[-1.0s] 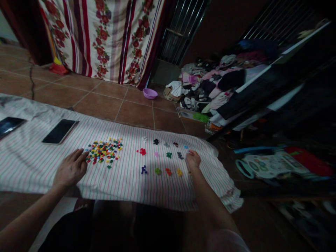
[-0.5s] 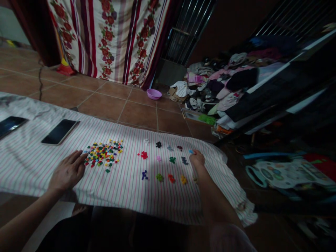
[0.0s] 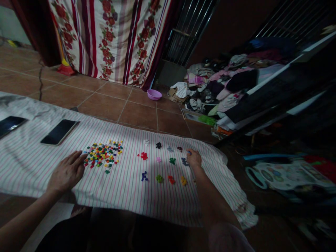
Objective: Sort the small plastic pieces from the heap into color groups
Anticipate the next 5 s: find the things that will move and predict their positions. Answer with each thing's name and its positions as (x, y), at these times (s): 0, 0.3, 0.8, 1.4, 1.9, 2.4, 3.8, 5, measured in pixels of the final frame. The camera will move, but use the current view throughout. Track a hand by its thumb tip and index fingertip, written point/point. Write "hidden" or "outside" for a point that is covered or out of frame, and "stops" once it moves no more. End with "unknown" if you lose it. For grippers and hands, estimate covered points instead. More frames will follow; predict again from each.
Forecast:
small light blue plastic piece: hidden hidden hidden hidden hidden (114, 151) (122, 151) (153, 159)

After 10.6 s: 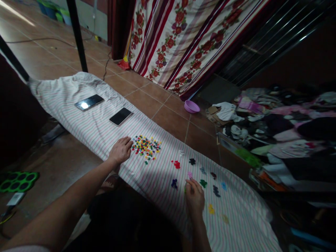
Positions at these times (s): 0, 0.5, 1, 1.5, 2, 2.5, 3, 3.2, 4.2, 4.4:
small light blue plastic piece: hidden hidden hidden hidden hidden hidden hidden (142, 150) (173, 166) (180, 170)
right hand: (188, 185)/(186, 182) (178, 178)/(176, 176) (162, 170)/(159, 168) (147, 160)/(142, 154) (141, 152)/(138, 149) (141, 151)/(139, 150) (141, 150)/(139, 150) (145, 152)/(142, 151) (176, 169)/(173, 167) (183, 175)/(179, 170)

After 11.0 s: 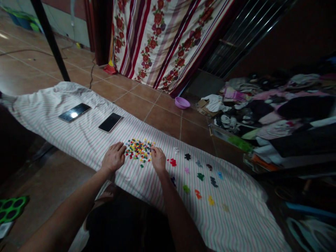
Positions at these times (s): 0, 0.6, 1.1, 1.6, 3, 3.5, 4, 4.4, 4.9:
small light blue plastic piece: (151, 148) (160, 152) (172, 159) (187, 167) (226, 181) hidden hidden hidden hidden
right hand: (154, 151)/(150, 149) (161, 154)/(158, 154) (173, 162)/(170, 160) (190, 171)/(186, 167) (227, 183)/(224, 179) unknown

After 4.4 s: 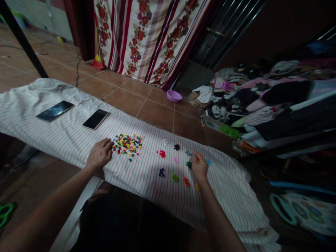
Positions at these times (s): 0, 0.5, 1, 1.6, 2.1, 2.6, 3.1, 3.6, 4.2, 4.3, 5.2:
small yellow plastic piece: hidden hidden (138, 150) (140, 152) (143, 151) (166, 159) (202, 187) (202, 187) (198, 184) hidden hidden
right hand: (195, 158)/(192, 153) (157, 153)/(153, 151) (140, 155)/(137, 150) (141, 154)/(139, 152) (144, 155)/(141, 151) (169, 164)/(165, 159) (207, 194)/(203, 188) (205, 191)/(201, 185) (198, 184)/(195, 181) stops

